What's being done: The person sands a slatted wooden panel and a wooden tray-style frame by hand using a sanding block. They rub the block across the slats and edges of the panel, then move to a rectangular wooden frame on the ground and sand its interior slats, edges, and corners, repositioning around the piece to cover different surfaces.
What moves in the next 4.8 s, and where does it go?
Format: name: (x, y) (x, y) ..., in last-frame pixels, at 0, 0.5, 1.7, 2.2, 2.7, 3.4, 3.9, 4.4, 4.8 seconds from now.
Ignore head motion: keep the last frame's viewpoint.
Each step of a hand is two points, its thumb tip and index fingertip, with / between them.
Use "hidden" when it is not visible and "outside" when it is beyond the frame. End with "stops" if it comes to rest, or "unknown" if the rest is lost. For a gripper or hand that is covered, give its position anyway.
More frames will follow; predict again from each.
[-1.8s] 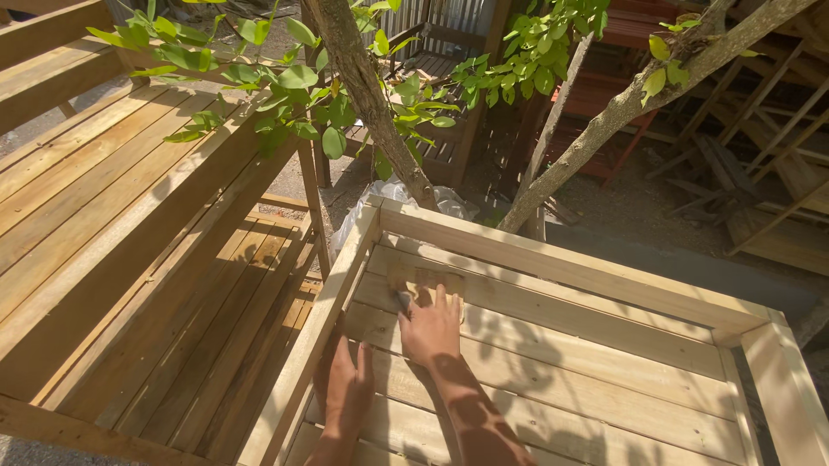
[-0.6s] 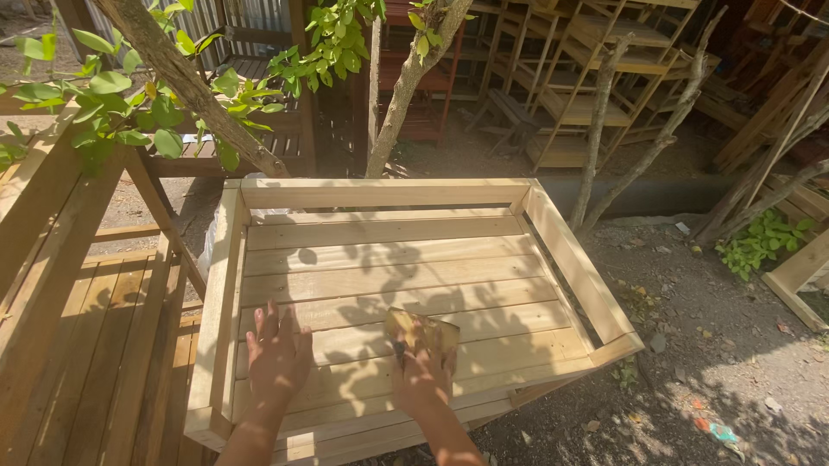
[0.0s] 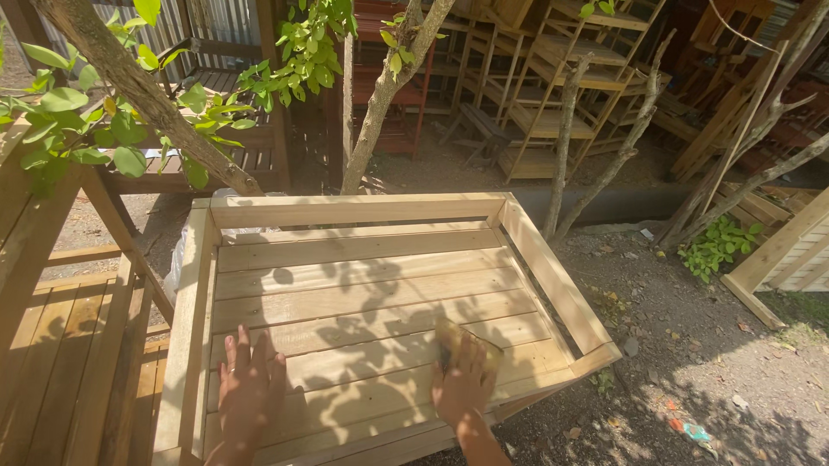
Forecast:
tan and black sandpaper sheet: (468, 353) (351, 384) (304, 354) (375, 266) (347, 224) (235, 245) (310, 226) (383, 260) (227, 347)
left hand: (280, 359)/(263, 332) (297, 347)/(286, 314) (275, 326)/(255, 300) (248, 305)/(223, 284) (233, 292)/(214, 273) (220, 299)/(210, 289) (216, 312)/(199, 296) (222, 318)/(206, 297) (187, 316)/(196, 307)
right hand: (436, 362)/(447, 332) (345, 410)/(334, 380) (293, 362)/(283, 331) (337, 287)/(339, 266) (298, 237)/(305, 227) (224, 273)/(215, 268) (266, 249)/(264, 240) (353, 282)/(348, 261) (204, 393)/(197, 364)

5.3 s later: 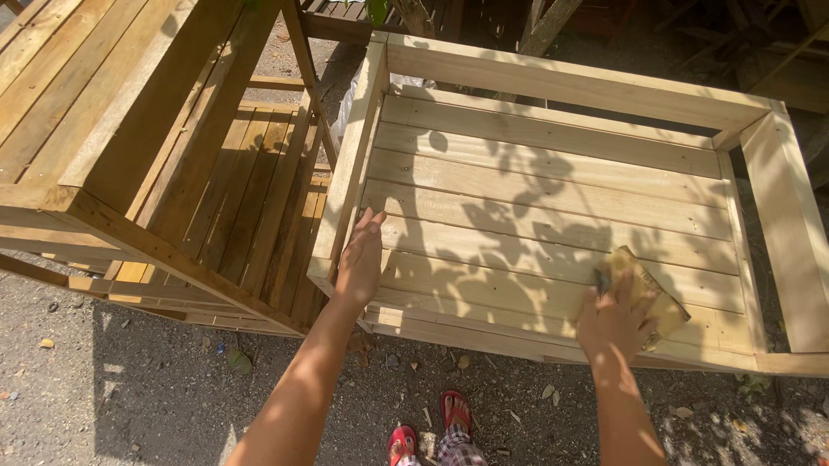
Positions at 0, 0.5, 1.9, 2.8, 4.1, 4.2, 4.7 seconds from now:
tan and black sandpaper sheet: (635, 296) (413, 254) (444, 145) (441, 147) (436, 159) stops
left hand: (373, 225)/(383, 215) (376, 241)/(382, 207) (397, 237)/(369, 214) (414, 227)/(389, 210) (353, 198)/(354, 205) (354, 196)/(353, 200) (362, 163)/(359, 158)
right hand: (578, 283)/(599, 259) (391, 282)/(380, 262) (427, 179)/(424, 152) (422, 181)/(418, 153) (418, 197)/(415, 168) stops

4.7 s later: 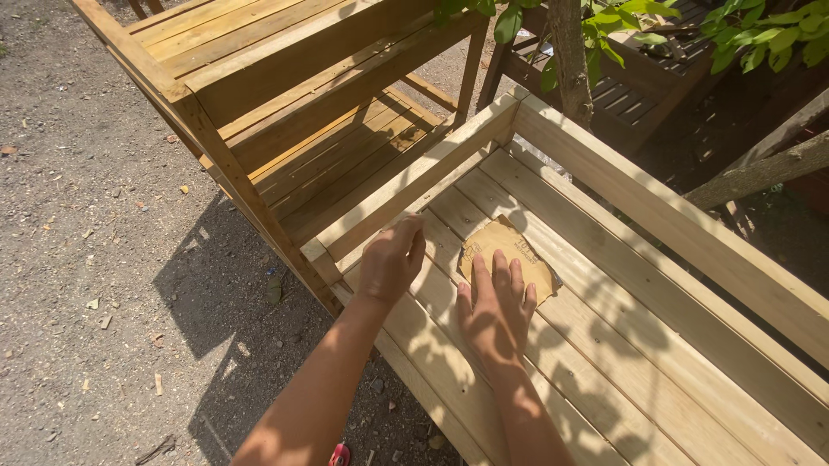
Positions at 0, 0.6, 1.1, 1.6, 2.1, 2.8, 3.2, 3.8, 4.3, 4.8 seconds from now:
tan and black sandpaper sheet: (505, 263) (505, 255) (504, 252) (508, 238) (504, 246) (511, 271) (503, 284) (484, 251) (486, 253) (476, 264)
left hand: (420, 227)/(420, 221) (424, 239)/(421, 231) (432, 246)/(429, 232) (432, 213)/(429, 184) (436, 245)/(428, 214) (425, 253)/(430, 220) (430, 258)/(431, 231) (427, 262)/(428, 236) stops
right hand: (463, 286)/(482, 255) (462, 279)/(481, 251) (463, 273)/(478, 246) (464, 261)/(481, 234) (454, 263)/(490, 232) (462, 259)/(501, 237) (482, 268)/(486, 263) (447, 242)/(467, 223) (450, 260)/(465, 241) (444, 261)/(459, 235)

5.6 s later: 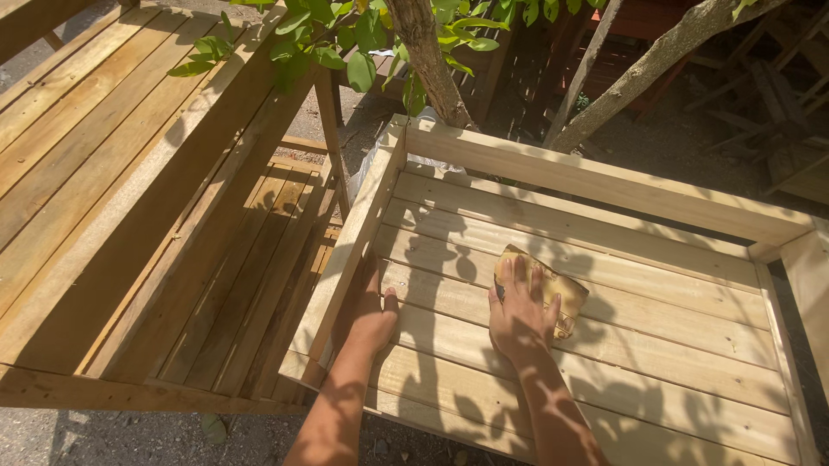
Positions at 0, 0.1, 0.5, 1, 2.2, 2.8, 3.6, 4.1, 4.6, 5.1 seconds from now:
tan and black sandpaper sheet: (539, 291) (480, 280) (619, 333) (439, 382) (670, 461) (672, 444) (656, 406) (648, 421) (658, 410) (679, 419)
left hand: (391, 290)/(374, 267) (388, 287)/(371, 259) (388, 292)/(373, 267) (404, 327)/(388, 293) outside/(578, 419) outside/(577, 422) outside/(579, 424) outside/(580, 424) outside/(578, 427) (611, 433)/(595, 424)
right hand: (485, 288)/(500, 261) (438, 286)/(443, 252) (572, 331)/(583, 297) (407, 411)/(412, 365) (647, 453)/(665, 424) (661, 435)/(670, 408) outside/(644, 447) (641, 458)/(642, 441) (643, 465)/(645, 444) (655, 463)/(659, 451)

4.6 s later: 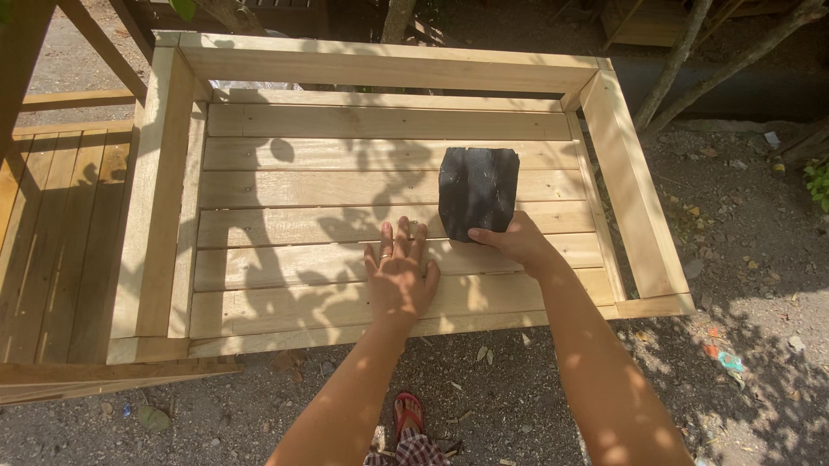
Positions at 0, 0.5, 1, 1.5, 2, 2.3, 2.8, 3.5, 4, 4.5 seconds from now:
tan and black sandpaper sheet: (478, 193) (489, 191) (479, 209) (465, 204) (459, 205) (476, 176) (529, 243) (529, 262) stops
left hand: (435, 259)/(420, 225) (446, 221)/(435, 220) (432, 232)/(424, 233) (417, 233)/(408, 222) (420, 231)/(414, 230) (442, 219)/(436, 214) (404, 233)/(407, 219) (474, 277)/(477, 277) (471, 274)/(478, 268) (474, 279)/(483, 281)
right hand: (474, 236)/(478, 225) (480, 229)/(484, 222) (472, 236)/(479, 222) (476, 242)/(475, 235) (477, 241)/(477, 228) (505, 205)/(499, 198) (497, 270)/(502, 232) (512, 283)/(521, 257) stops

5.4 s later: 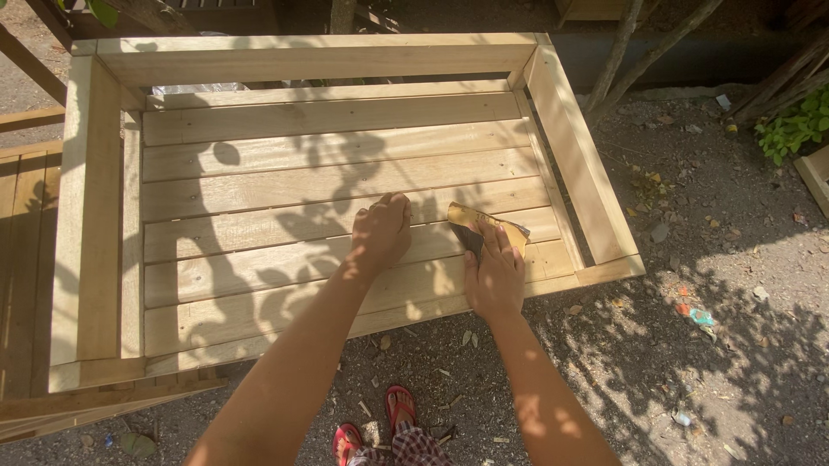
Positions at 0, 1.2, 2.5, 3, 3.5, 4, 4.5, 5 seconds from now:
tan and black sandpaper sheet: (488, 232) (478, 270) (523, 268) (539, 255) (544, 245) (538, 226) (530, 224) (557, 236)
left hand: (407, 211)/(405, 219) (360, 255)/(371, 241) (456, 263)/(440, 229) (460, 262)/(444, 228) (462, 264)/(446, 229) stops
right hand: (470, 253)/(476, 227) (448, 298)/(451, 259) (505, 283)/(517, 256) (518, 270)/(530, 243) (518, 270)/(529, 243) (511, 264)/(525, 234) (505, 258)/(519, 229) (529, 263)/(542, 243)

